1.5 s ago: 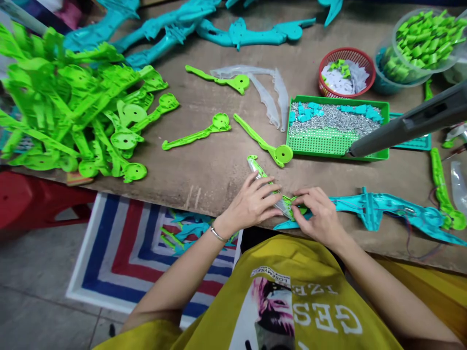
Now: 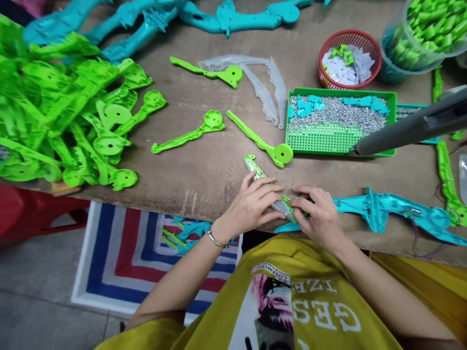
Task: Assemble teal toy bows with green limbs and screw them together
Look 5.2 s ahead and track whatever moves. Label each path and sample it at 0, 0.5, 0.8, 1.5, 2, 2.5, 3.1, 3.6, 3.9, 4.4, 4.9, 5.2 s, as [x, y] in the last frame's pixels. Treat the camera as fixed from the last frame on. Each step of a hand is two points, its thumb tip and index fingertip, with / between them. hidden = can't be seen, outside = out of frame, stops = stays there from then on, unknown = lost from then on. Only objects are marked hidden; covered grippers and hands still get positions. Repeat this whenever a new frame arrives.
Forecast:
teal bow body: [375, 208] [375, 208] [376, 209] [380, 209] [379, 209] [380, 210] [384, 210] [385, 212] [388, 214] [388, 226] stops
green limb half with clear blade: [270, 189] [273, 191] [272, 190] [275, 191] [276, 190] [276, 190] [276, 186] [274, 186] [273, 186] [273, 186] [272, 203] [272, 203]
green limb cover: [261, 141] [261, 141] [261, 141] [261, 141] [261, 141] [261, 141] [261, 141] [261, 141] [261, 141] [261, 141] [259, 140] [262, 178]
left hand: [285, 216]/[281, 201] [283, 216]/[281, 194] [292, 224]/[293, 209] [295, 224]/[295, 207] [295, 222]/[295, 205] [295, 222]/[296, 206] [295, 217]/[294, 200] [295, 217]/[294, 200] [295, 216]/[293, 201] [294, 216]/[293, 198] [249, 190]/[241, 177] [265, 185]/[257, 168]
right hand: [296, 206]/[290, 206] [298, 206]/[290, 204] [296, 204]/[295, 195] [321, 212]/[317, 205] [316, 206]/[314, 208] [315, 204]/[314, 205] [318, 206]/[315, 204] [314, 208]/[308, 209] [308, 207]/[301, 208] [310, 188]/[302, 190] [289, 158]/[278, 157] [307, 202]/[286, 190]

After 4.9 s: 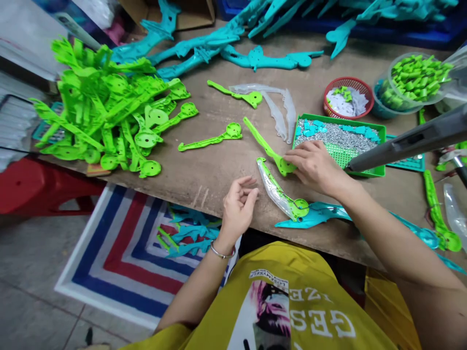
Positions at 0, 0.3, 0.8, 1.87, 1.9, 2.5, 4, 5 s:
teal bow body: [358, 215] [358, 215] [358, 215] [358, 215] [358, 215] [358, 215] [380, 217] [371, 216]
green limb cover: [270, 151] [269, 180] [280, 194] [282, 192] [282, 191] [282, 192] [277, 191] [280, 197]
left hand: [257, 189]/[251, 179] [273, 184]/[266, 172] [291, 197]/[276, 189] [265, 163]/[257, 151] [265, 164]/[257, 151] [264, 165]/[257, 153] [297, 208]/[282, 196] [282, 187]/[274, 184]
right hand: [294, 167]/[284, 165] [306, 203]/[289, 190] [306, 227]/[288, 204] [306, 218]/[290, 203] [306, 217]/[290, 203] [294, 206]/[290, 194] [299, 215]/[297, 209] [297, 218]/[297, 212]

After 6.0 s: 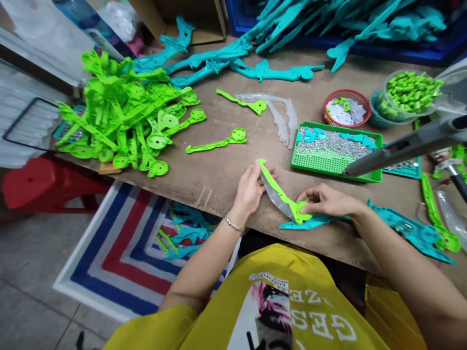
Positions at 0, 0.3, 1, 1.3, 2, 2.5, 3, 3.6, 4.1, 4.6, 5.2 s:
green limb half with clear blade: [277, 198] [278, 189] [278, 187] [279, 186] [274, 183] stops
green limb cover: [282, 194] [284, 186] [282, 182] [283, 182] [279, 180] stops
gray electric screwdriver: [405, 147] [405, 147] [405, 147] [405, 147] [401, 148] [384, 121] [364, 120] [363, 124] [309, 153] [347, 132] [366, 122]
left hand: [264, 162]/[266, 169] [312, 213]/[304, 205] [294, 182]/[280, 178] [294, 181]/[279, 176] [276, 184]/[266, 168] [299, 220]/[312, 205] [299, 217]/[309, 203] [302, 215]/[310, 203] [304, 218]/[310, 207] [302, 218]/[310, 203] [305, 215]/[311, 201]
right hand: [299, 214]/[298, 209] [301, 205]/[299, 201] [303, 196]/[298, 192] [342, 188]/[339, 187] [348, 171]/[387, 154] [336, 121]/[339, 113] [321, 124]/[327, 118] [315, 131]/[323, 127] [273, 166]/[276, 165] [300, 146]/[305, 138] [324, 126]/[331, 124]

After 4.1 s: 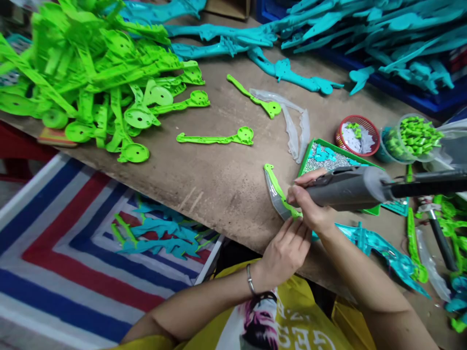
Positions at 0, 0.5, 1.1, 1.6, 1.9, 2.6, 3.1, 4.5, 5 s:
gray electric screwdriver: [344, 190] [396, 181] [396, 165] [397, 157] [325, 140] [340, 150] [388, 169] hidden hidden
left hand: [305, 244]/[312, 231] [304, 244]/[313, 228] [307, 241]/[315, 226] [308, 240]/[314, 225] [307, 241]/[313, 226] [307, 240]/[313, 226] [306, 238]/[313, 229] [304, 238]/[304, 211] [301, 236]/[302, 210]
right hand: [290, 187]/[293, 186] [329, 175]/[335, 167] [348, 155]/[354, 154] [331, 148]/[335, 144] [283, 140]/[287, 134] [292, 151]/[296, 142] [343, 157]/[345, 151] unknown

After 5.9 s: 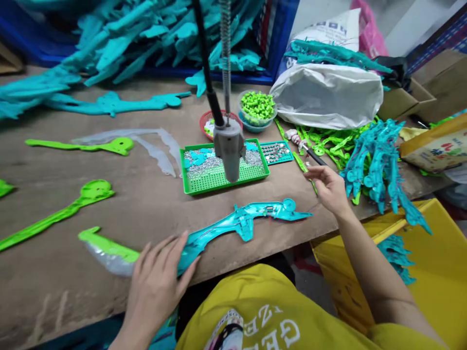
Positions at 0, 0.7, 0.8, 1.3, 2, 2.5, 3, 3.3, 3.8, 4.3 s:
teal bow body: [243, 222] [209, 234] [212, 231] [212, 234] [206, 235] stops
green limb half with clear blade: [113, 261] [81, 269] [95, 271] hidden hidden hidden hidden hidden hidden hidden
green limb cover: [118, 250] [86, 256] [103, 260] [148, 257] hidden hidden hidden hidden hidden hidden
left hand: [196, 256]/[191, 231] [171, 264]/[161, 237] [200, 255]/[199, 233] [273, 243]/[272, 241] [270, 244]/[272, 239] [266, 245]/[270, 240] stops
right hand: [314, 182]/[308, 171] [329, 200]/[321, 191] [322, 203]/[315, 194] [352, 173]/[345, 171] [335, 158]/[335, 159] [332, 157]/[331, 157] [337, 148]/[334, 147] [341, 158]/[342, 153] [335, 158]/[335, 152] [324, 166]/[322, 163]

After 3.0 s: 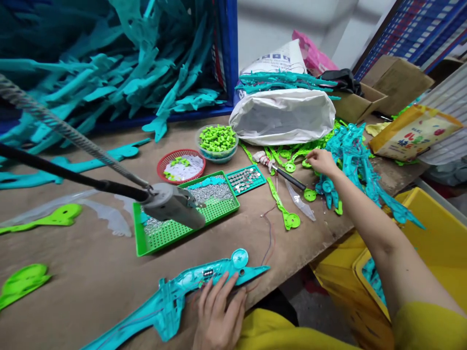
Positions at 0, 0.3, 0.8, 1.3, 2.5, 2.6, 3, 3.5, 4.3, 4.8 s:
teal bow body: [169, 306] [169, 306] [169, 306] [169, 306] [166, 303] [165, 305] [170, 303] [172, 301] [148, 316] [138, 328]
green limb half: hidden hidden hidden [311, 158] [272, 202] [268, 208] [249, 237] [251, 236] [236, 246] [224, 257]
thin red and blue wires: [269, 236] [269, 236] [269, 236] [269, 236] hidden hidden hidden hidden [266, 266] [247, 340]
left hand: [241, 298]/[247, 292] [241, 300]/[247, 294] [240, 299]/[246, 293] [241, 299]/[247, 293] [215, 312]/[215, 301] [222, 305]/[217, 288] [235, 286]/[231, 263] [235, 286]/[238, 266] [218, 294]/[224, 275] [123, 347]/[108, 329]
right hand: [307, 162]/[305, 160] [314, 170]/[315, 164] [309, 171]/[308, 164] [299, 182]/[298, 179] [267, 195]/[274, 194] unknown

